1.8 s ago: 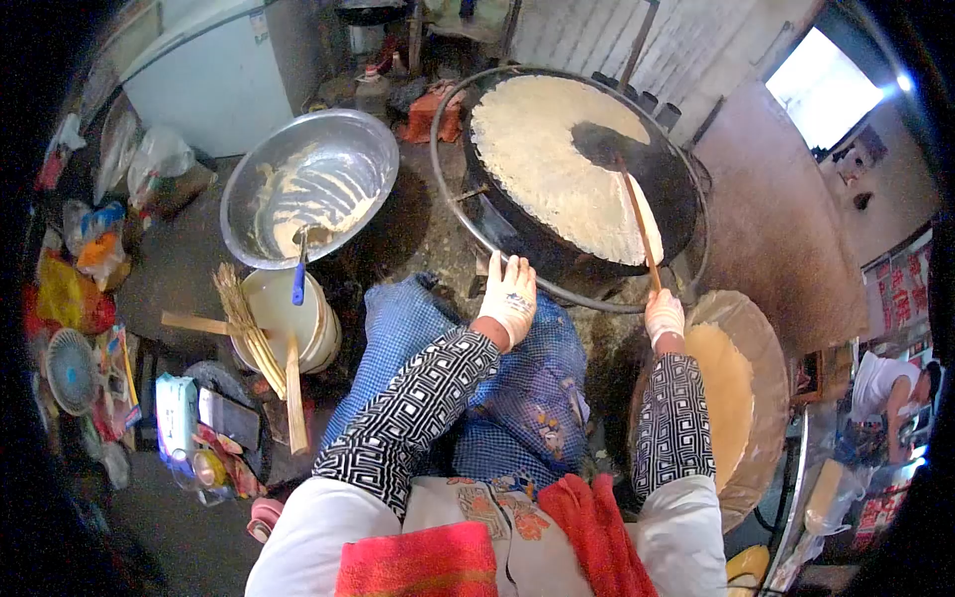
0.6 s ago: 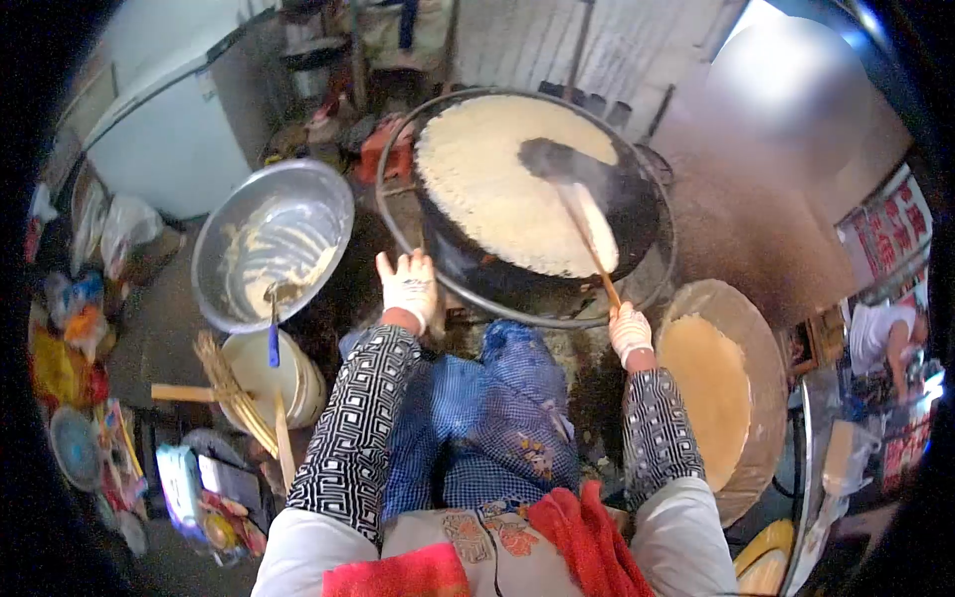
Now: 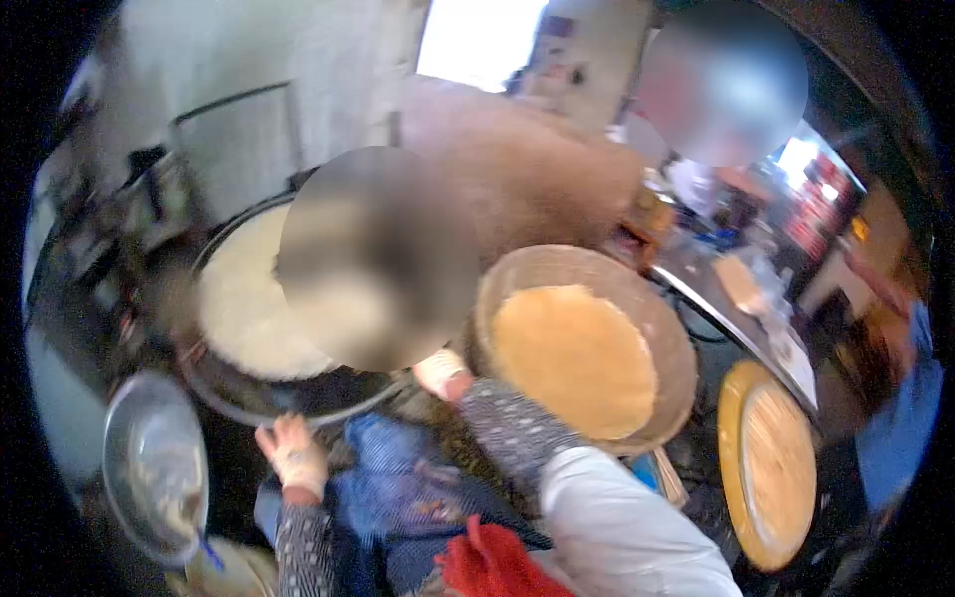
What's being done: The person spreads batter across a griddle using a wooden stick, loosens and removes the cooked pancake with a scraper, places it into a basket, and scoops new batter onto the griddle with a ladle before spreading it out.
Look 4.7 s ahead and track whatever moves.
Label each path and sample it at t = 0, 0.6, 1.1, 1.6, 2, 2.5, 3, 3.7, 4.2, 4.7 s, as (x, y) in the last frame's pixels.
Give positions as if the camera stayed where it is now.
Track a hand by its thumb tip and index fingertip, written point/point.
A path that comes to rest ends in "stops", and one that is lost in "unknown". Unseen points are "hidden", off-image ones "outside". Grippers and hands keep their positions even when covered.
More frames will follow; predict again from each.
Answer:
round griddle with metal turning ring: (306, 298) (314, 303) (305, 317) (298, 334) (302, 335) (308, 338) (317, 331) (340, 315) (342, 313) (336, 318)
thin wooden spreading stick: (389, 336) (362, 323) (381, 307) (372, 301) (381, 301) (393, 306) (380, 318) (382, 333) (392, 326) (396, 319)
left hand: (321, 445)/(301, 420) (296, 439)/(274, 419) (266, 434)/(255, 417) (372, 426)/(359, 403) (354, 427)/(342, 408) (332, 431)/(320, 418) (312, 432)/(301, 416) (378, 448)/(357, 421) (343, 455)/(322, 432) (315, 453)/(295, 432)
right hand: (418, 359)/(424, 358) (423, 350)/(430, 349) (425, 338)/(438, 339) (426, 341)/(439, 339) (430, 337)/(442, 335) (440, 340)/(452, 337) (433, 345)/(444, 341) (439, 363)/(445, 357) (431, 361)/(439, 358) (436, 349)/(445, 350)

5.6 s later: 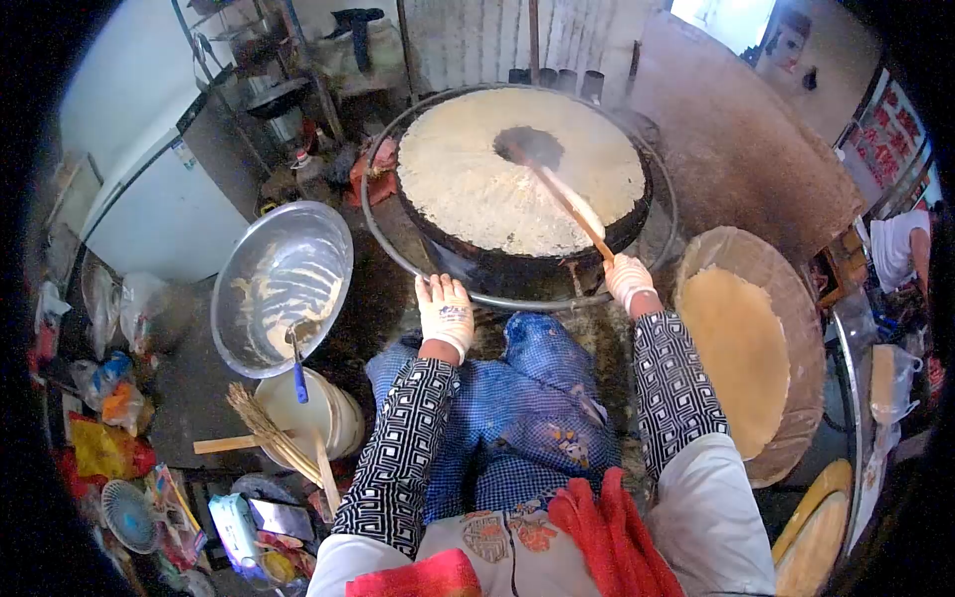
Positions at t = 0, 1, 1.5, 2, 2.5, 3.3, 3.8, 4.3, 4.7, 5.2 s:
round griddle with metal turning ring: (522, 179) (552, 196) (559, 204) (569, 212) (580, 228) (618, 249) (649, 272) (662, 279) (672, 286) (651, 288)
thin wooden spreading stick: (570, 209) (585, 239) (586, 248) (626, 257) (618, 276) (683, 287) (715, 300) (710, 316) (726, 322) (715, 331)
left hand: (458, 300)/(451, 280) (550, 349)/(548, 322) (522, 347)/(516, 323) (496, 345)/(488, 321) (562, 382)/(554, 357) (532, 377)/(527, 352) (663, 436)/(663, 414) (629, 424)/(630, 406) (671, 437)/(674, 419) (601, 420)/(597, 414)
right hand: (605, 259)/(614, 267) (636, 300)/(645, 301) (637, 305)/(645, 307) (664, 309)/(672, 309) (668, 330)/(675, 331) (711, 345)/(717, 344) (736, 354)/(740, 354) (736, 364)/(740, 362) (744, 372)/(747, 370) (736, 380)/(739, 380)

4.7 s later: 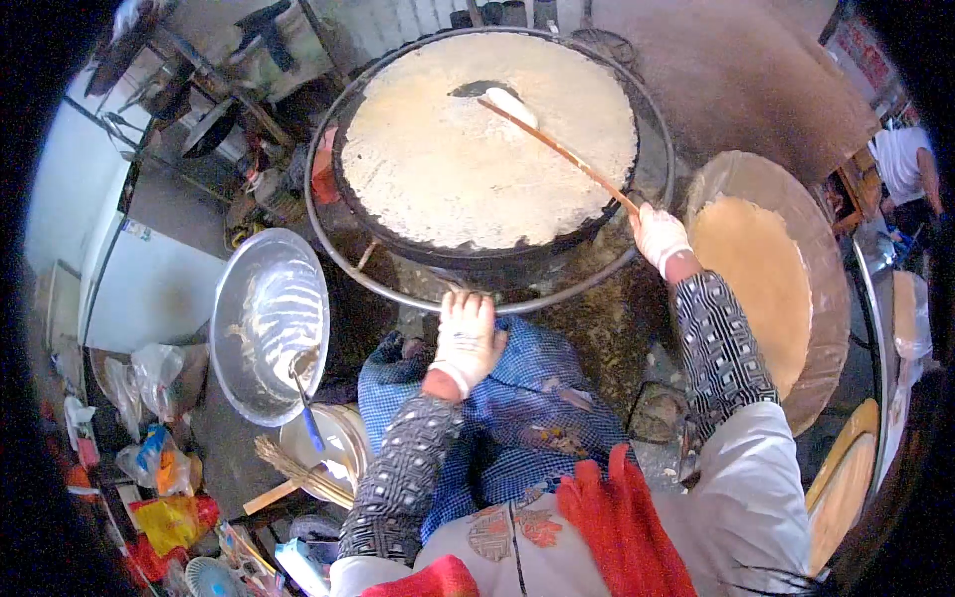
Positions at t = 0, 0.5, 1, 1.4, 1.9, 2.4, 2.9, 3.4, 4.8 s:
round griddle with metal turning ring: (489, 149) (488, 170) (502, 194) (490, 201) (499, 193) stops
thin wooden spreading stick: (560, 152) (565, 177) (524, 241) (543, 239) (504, 238) (505, 268) (531, 274) (517, 261) hidden
metal ladle with blue handle: (304, 401) (304, 401) (304, 401) (304, 401) (304, 401) (312, 406) (322, 307) (489, 218) (341, 446)
left hand: (501, 330)/(491, 298) (422, 328)/(416, 321) (374, 295)/(378, 282) (402, 330)/(398, 336) (424, 406)/(407, 384) (327, 450)/(305, 432) (341, 399)/(316, 371) (540, 289)/(501, 262) (365, 455)/(350, 438)
right hand: (633, 216)/(644, 217) (637, 240)/(649, 241) (575, 327)/(578, 302) (562, 306)/(562, 289) (529, 302)/(527, 287) (525, 338)/(522, 322) (541, 359)/(540, 340) (538, 361)/(530, 344) (651, 345)/(651, 327)

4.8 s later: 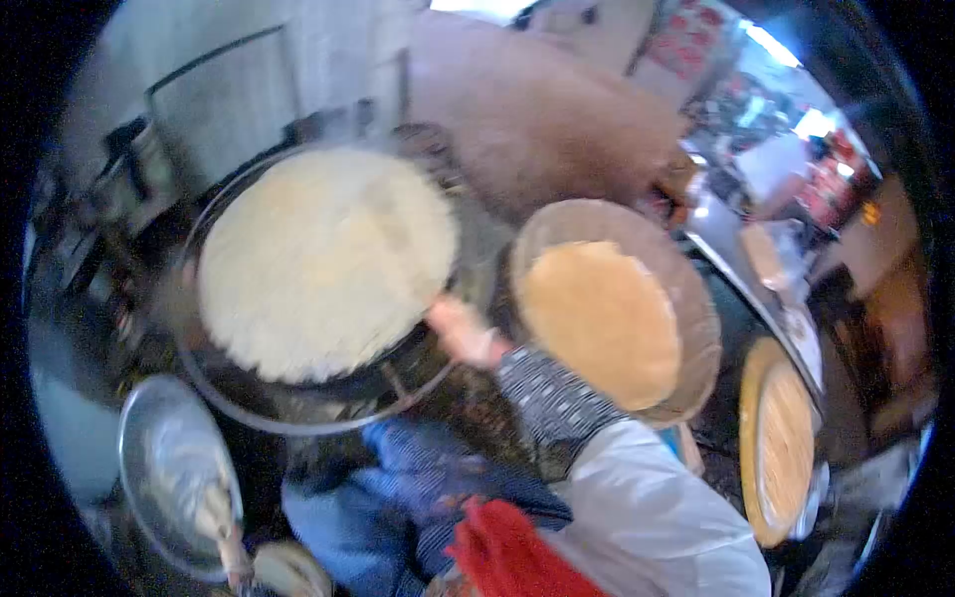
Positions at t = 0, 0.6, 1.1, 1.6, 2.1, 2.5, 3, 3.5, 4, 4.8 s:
round griddle with metal turning ring: (325, 272) (339, 268) (354, 266) (339, 261) (338, 267) (334, 266) (334, 272) stops
thin wooden spreading stick: hidden (360, 296) (297, 375) (290, 353) (370, 292) (434, 232) (412, 299) (293, 357) (355, 314) (408, 254)
metal ladle with blue handle: (224, 530) hidden hidden hidden (232, 508) stops
left hand: (235, 525)/(215, 511) (287, 444)/(279, 429) (388, 453)/(367, 423) (293, 435)/(285, 425) (297, 430)/(275, 406) (339, 433)/(320, 410) (298, 430)/(292, 418) (401, 427)/(392, 415) (317, 433)/(297, 424) (407, 433)/(387, 414)
right hand: (435, 333)/(428, 316) (411, 397)/(402, 371) (372, 421)/(360, 400) (350, 414)/(339, 395) (427, 360)/(421, 341) (462, 300)/(461, 284) (468, 360)/(459, 349) (358, 398)/(347, 387) (416, 385)/(411, 364) (460, 312)/(452, 287)

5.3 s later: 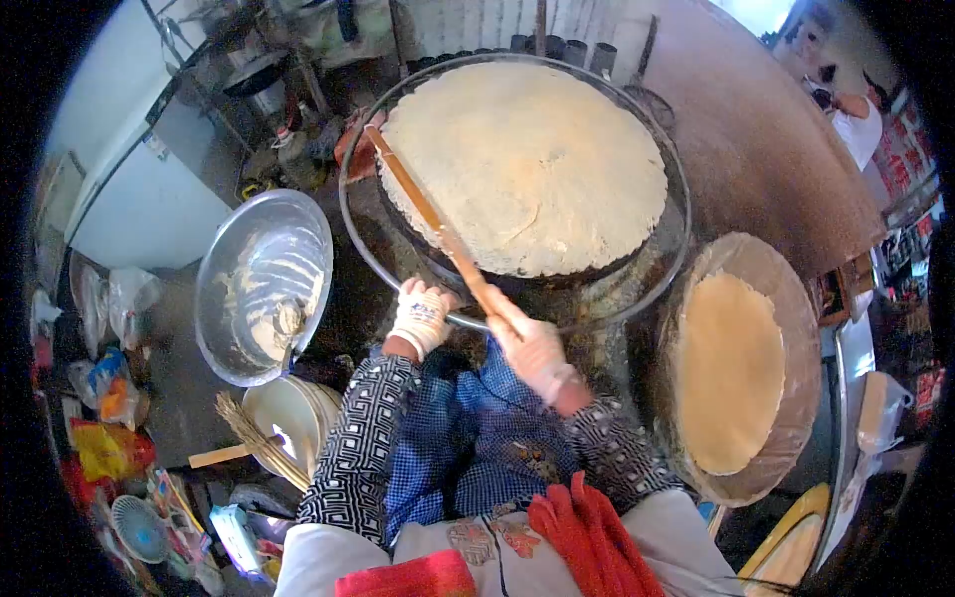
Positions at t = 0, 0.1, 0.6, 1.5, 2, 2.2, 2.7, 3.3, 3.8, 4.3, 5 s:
round griddle with metal turning ring: (521, 176) (526, 177) (543, 209) (528, 175) stops
thin wooden spreading stick: (436, 224) (484, 253) (684, 208) (400, 411) (365, 450) stops
long flat wooden scraper: (293, 481) (293, 481) (293, 481) (293, 481) (319, 482) (359, 483) (538, 242) (628, 306) (529, 254) (497, 283) (552, 259)
left hand: (448, 325)/(449, 308) (430, 317)/(432, 303) (383, 296)/(386, 294) (543, 450)/(546, 449) (479, 434)/(486, 426) (494, 428)/(497, 417) (565, 416)/(552, 374) (651, 339)/(670, 269) (531, 240)/(527, 181) (540, 306)/(520, 213) (560, 252)/(552, 191)
right hand: (491, 321)/(489, 301) (556, 339)/(553, 312) (687, 299)/(698, 280) (373, 534)/(378, 533) (294, 535)/(312, 551) outside (637, 461)/(637, 442) (650, 474)/(662, 434) (591, 357)/(583, 330) (584, 434)/(596, 387) (638, 351)/(618, 331)

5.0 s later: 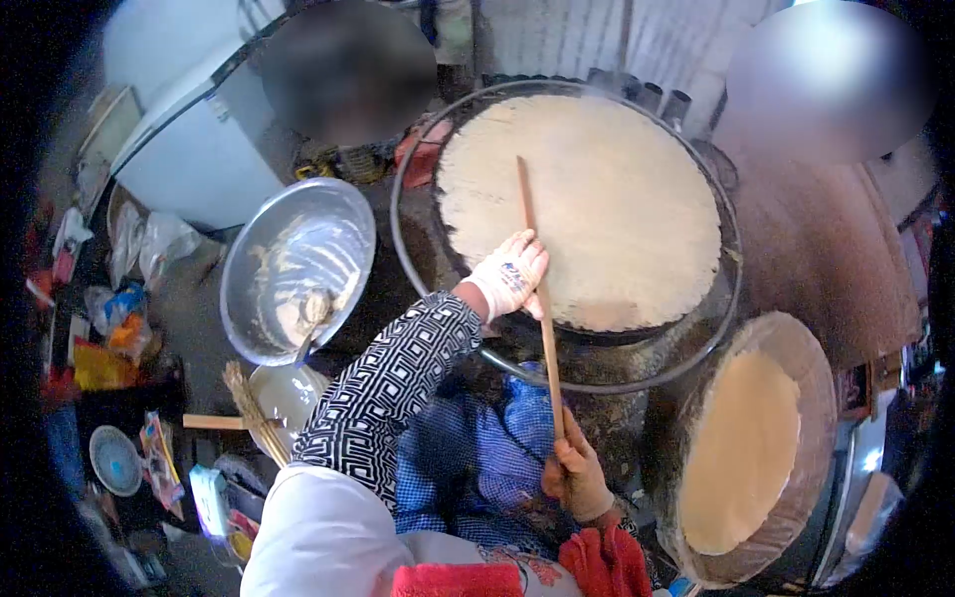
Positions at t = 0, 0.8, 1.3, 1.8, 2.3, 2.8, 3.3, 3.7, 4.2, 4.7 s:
round griddle with metal turning ring: (576, 221) (590, 200) (582, 190) (582, 190) (582, 190) (582, 190) (582, 190) (575, 184) (595, 180) (595, 180)
long flat wooden scraper: (545, 310) (541, 266) (654, 309) (593, 261) (510, 279) (638, 274) (493, 252) (646, 239) (601, 309) (639, 269)
left hand: (532, 316)/(541, 251) (530, 308)/(527, 297) (646, 336)/(662, 275) (579, 260)/(580, 215) (499, 282)/(479, 223) (630, 272)/(635, 234) (476, 247)/(460, 214) (517, 311)/(500, 295) (606, 346)/(614, 289) (631, 266)/(630, 219)
right hand: (557, 439)/(562, 408) (572, 364)/(577, 336) (634, 447)/(652, 420) (613, 359)/(608, 344) (544, 395)/(556, 361) (630, 383)/(634, 367) (552, 351)/(553, 317) (670, 324)/(683, 296) (614, 447)/(626, 422) (649, 373)/(640, 357)

